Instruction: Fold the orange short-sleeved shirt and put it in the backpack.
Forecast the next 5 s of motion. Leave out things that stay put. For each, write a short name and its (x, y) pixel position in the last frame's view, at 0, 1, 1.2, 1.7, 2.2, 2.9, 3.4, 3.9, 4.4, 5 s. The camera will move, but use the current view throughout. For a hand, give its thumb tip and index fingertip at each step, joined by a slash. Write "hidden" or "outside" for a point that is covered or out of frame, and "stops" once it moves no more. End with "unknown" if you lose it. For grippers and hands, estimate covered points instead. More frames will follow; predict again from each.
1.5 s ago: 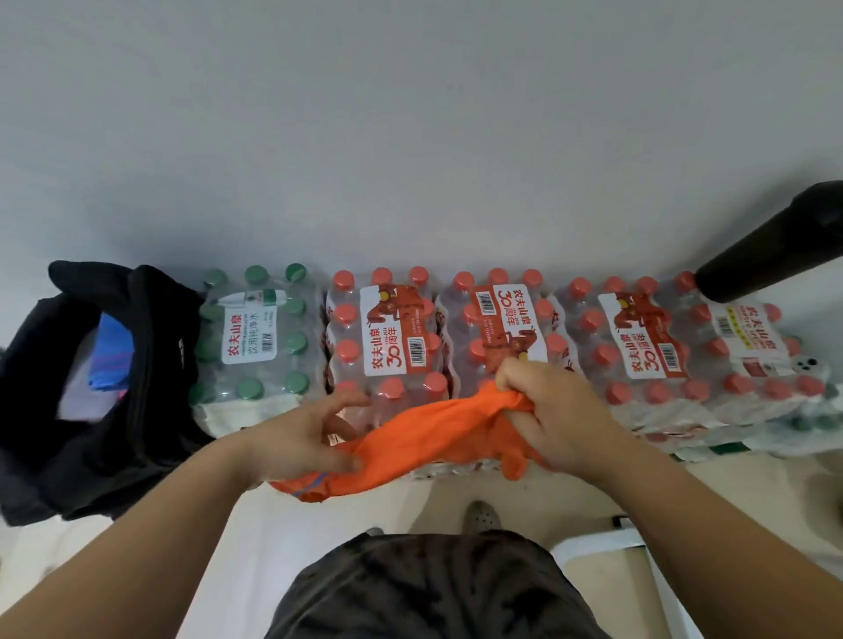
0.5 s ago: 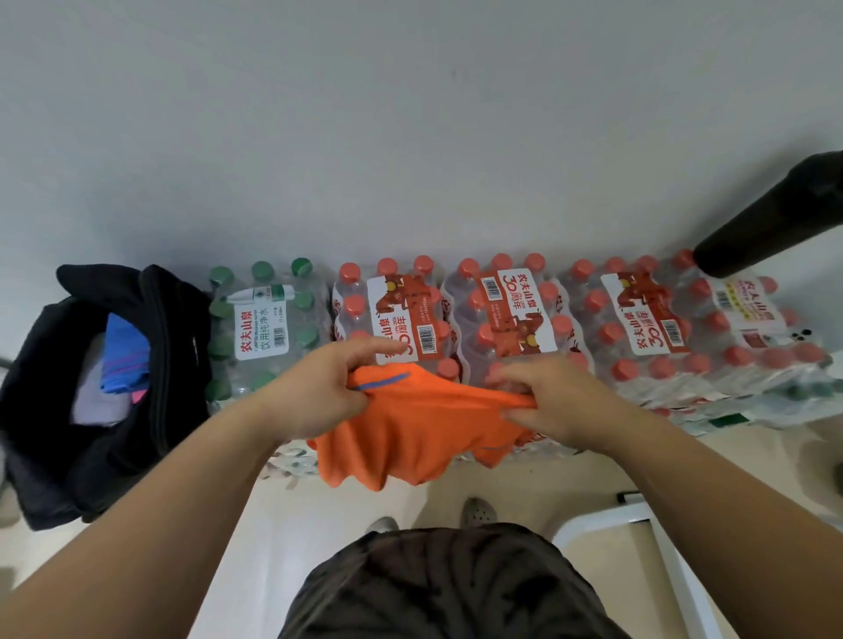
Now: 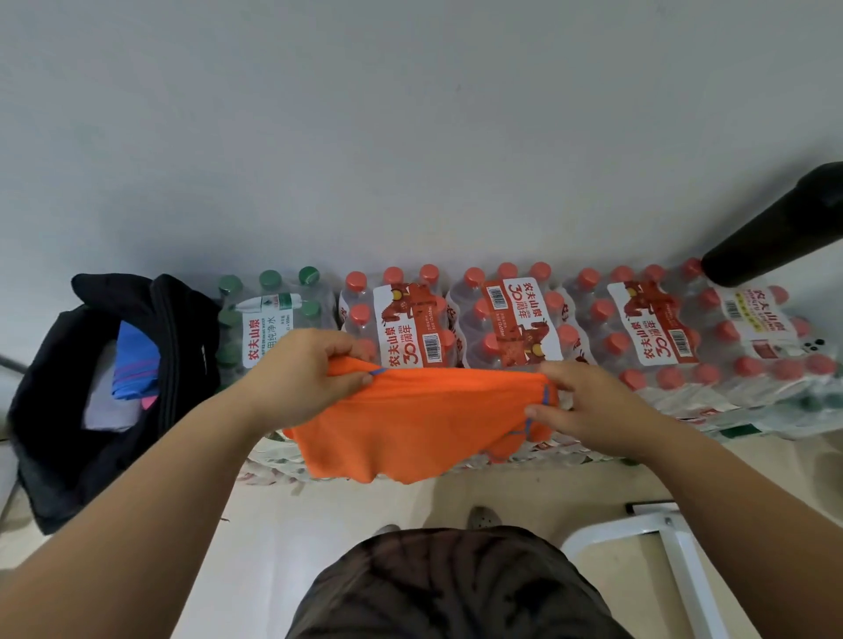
orange short-sleeved shirt: (419, 419) (426, 430) (426, 419) (434, 420) (475, 367) (448, 337) (435, 338) (430, 334) (449, 331) (434, 328)
left hand: (370, 377)/(375, 368) (301, 382)/(336, 377) (305, 363)/(319, 370) (344, 347)/(323, 367) (349, 342)/(330, 330) (429, 347)/(400, 302) (403, 338)/(358, 298) (538, 346)/(519, 294) (558, 339)/(521, 278) (540, 353)/(500, 277)
right hand: (524, 412)/(543, 408) (546, 393)/(554, 407) (554, 360)/(552, 383) (539, 410)/(546, 393) (618, 330)/(608, 327) (479, 346)/(493, 301) (471, 323)/(472, 282) (548, 291)/(551, 294) (564, 280)/(570, 288) (541, 270)/(546, 276)

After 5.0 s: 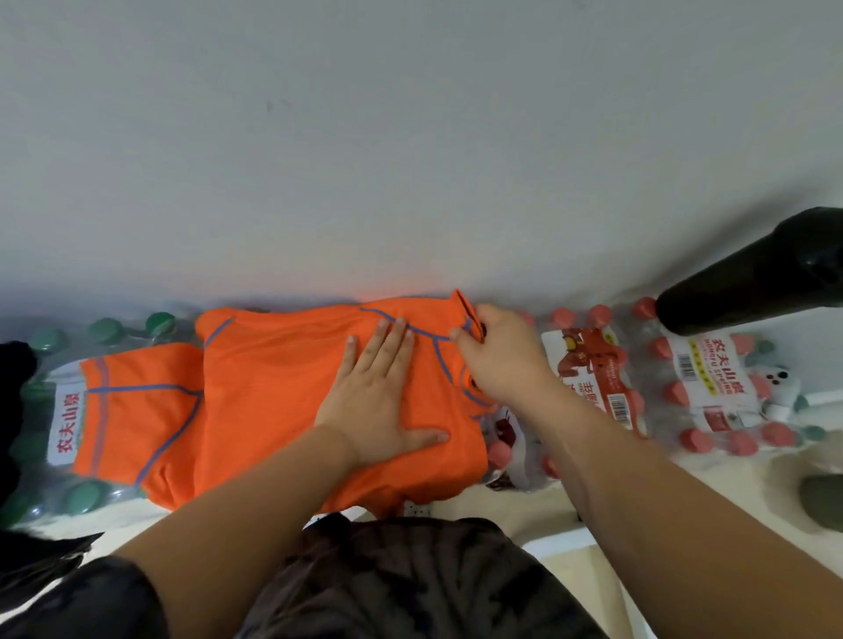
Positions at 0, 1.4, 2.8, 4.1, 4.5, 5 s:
orange short-sleeved shirt: (310, 406) (328, 411) (318, 422) (342, 409) (342, 405) (336, 439)
left hand: (446, 435)/(407, 328) (131, 399)/(100, 388) (185, 373)/(179, 352) (222, 339)/(215, 330) (207, 315)/(210, 312) (216, 397)/(212, 394)
right hand: (452, 328)/(459, 334) (199, 434)/(219, 356) (244, 408)/(266, 343) (430, 310)/(432, 308) (452, 289)/(448, 291) (471, 359)/(470, 373)

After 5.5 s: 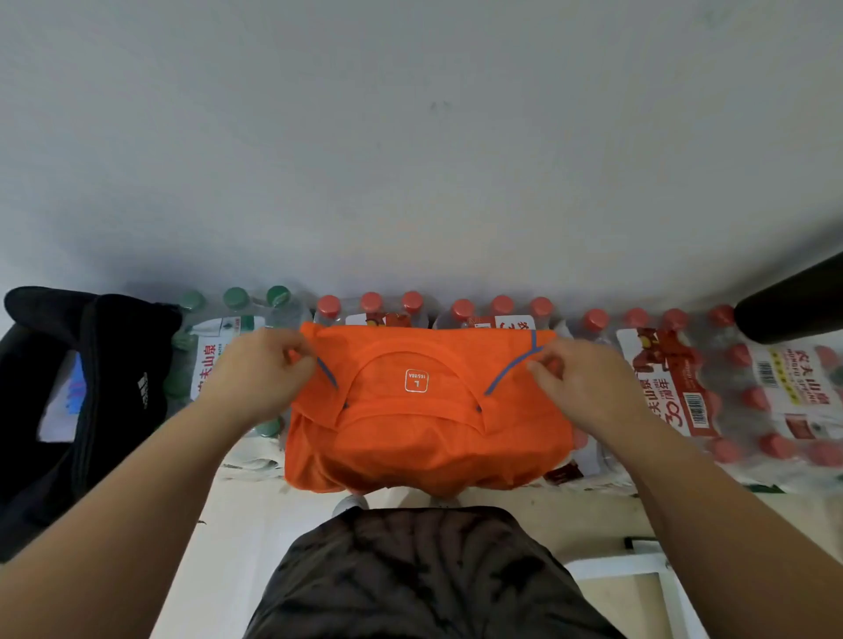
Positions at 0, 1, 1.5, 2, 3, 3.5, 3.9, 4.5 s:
orange short-sleeved shirt: (429, 411) (441, 383) (442, 404) (441, 412) (441, 373) (441, 397) stops
left hand: (307, 358)/(316, 368) (321, 297)/(332, 290) (319, 348)/(324, 336) (337, 370)/(320, 377) (340, 277)/(341, 264) (334, 373)/(336, 366) (346, 355)/(337, 360) (348, 346)/(341, 334)
right hand: (533, 359)/(537, 363) (555, 295)/(561, 291) (567, 348)/(565, 337) (540, 360)/(564, 373) (539, 288)/(546, 281) (538, 375)/(543, 360) (530, 377)/(556, 374) (527, 349)/(526, 328)

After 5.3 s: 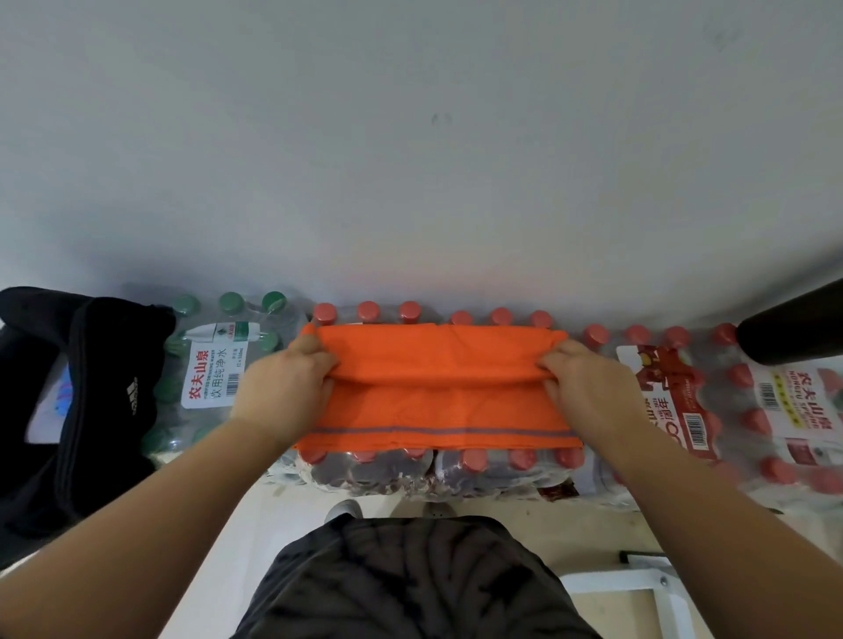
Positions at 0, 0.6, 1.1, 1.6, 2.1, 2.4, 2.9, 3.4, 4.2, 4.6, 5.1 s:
orange short-sleeved shirt: (437, 387) (438, 390) (435, 382) (424, 392) (434, 394) (442, 395) (444, 395) (408, 379) (508, 381) (539, 382) (522, 385)
left hand: (325, 387)/(326, 379) (342, 352)/(339, 343) (313, 395)/(318, 387) (345, 386)/(334, 368) (371, 395)/(366, 348) (346, 390)/(305, 369) (337, 387)/(316, 331) (298, 367)/(302, 334) (570, 386)/(569, 342) (546, 398)/(556, 356) (565, 441)/(564, 384)
right hand: (546, 379)/(543, 373) (523, 359)/(529, 341) (559, 400)/(559, 391) (485, 398)/(502, 376) (469, 411)/(496, 353) (416, 429)/(436, 364) (419, 430)/(438, 365) (396, 409)/(423, 353) (601, 365)/(577, 346) (567, 396)/(564, 358) (568, 430)/(563, 365)

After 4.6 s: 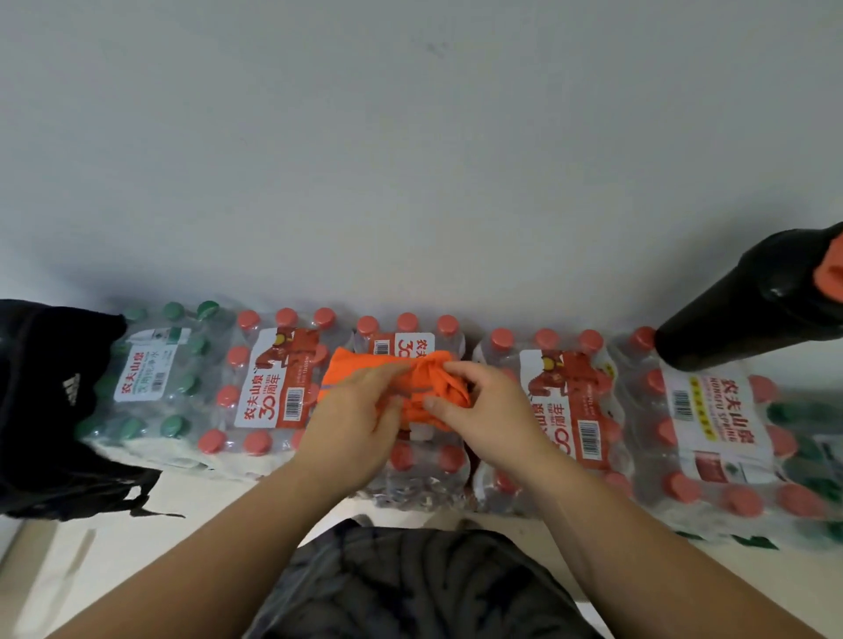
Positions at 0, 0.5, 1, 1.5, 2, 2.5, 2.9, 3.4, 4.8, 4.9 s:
orange short-sleeved shirt: (395, 382) (391, 385) (392, 385) (388, 387) (384, 367) (344, 374) (355, 382) (381, 380) stops
left hand: (393, 396)/(411, 356) (432, 442)/(442, 386) (405, 428)/(405, 360) (416, 436)/(415, 367) (374, 426)/(404, 410) (311, 369)/(298, 388) (348, 382)/(342, 357) (363, 387)/(380, 352) (375, 369)/(367, 361) (376, 371)/(369, 356)
right hand: (422, 395)/(437, 360) (424, 430)/(440, 367) (432, 372)/(452, 352) (430, 380)/(440, 360) (390, 379)/(422, 343) (339, 409)/(361, 370) (374, 384)/(376, 350) (396, 368)/(407, 338) (383, 383)/(395, 350) (375, 382)/(409, 340)

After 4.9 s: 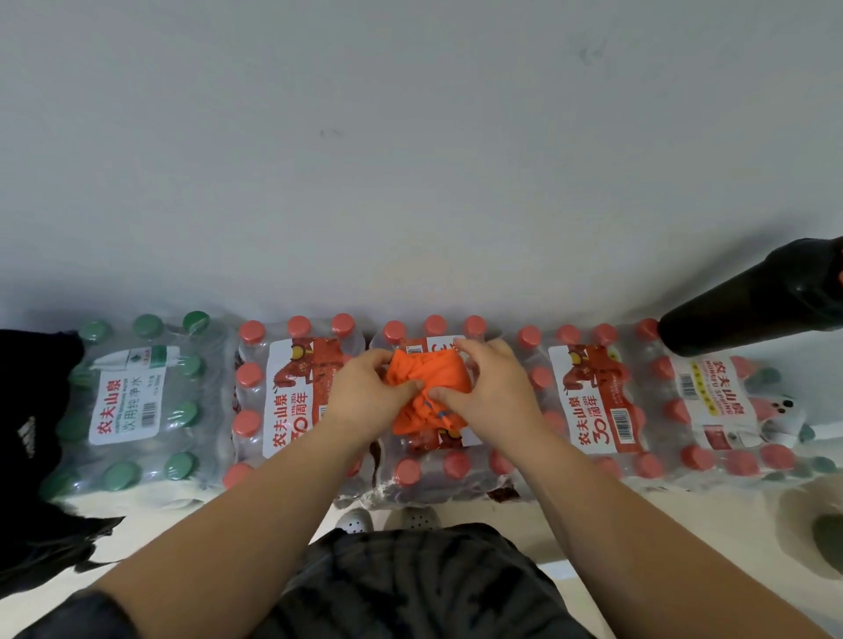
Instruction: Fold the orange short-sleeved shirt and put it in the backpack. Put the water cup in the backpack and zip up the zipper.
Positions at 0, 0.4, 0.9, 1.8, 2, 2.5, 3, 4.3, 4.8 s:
orange short-sleeved shirt: (429, 387) (419, 388) (167, 396) outside outside outside outside outside outside
black backpack: (34, 458) (34, 458) (34, 458) (34, 458) (34, 458) (34, 458) (34, 458) outside outside
left hand: (422, 380)/(410, 364) (410, 384)/(401, 360) (171, 413)/(154, 372) outside outside outside outside outside outside
right hand: (428, 392)/(451, 345) (414, 387)/(427, 348) (174, 382)/(208, 379) outside outside outside outside outside outside

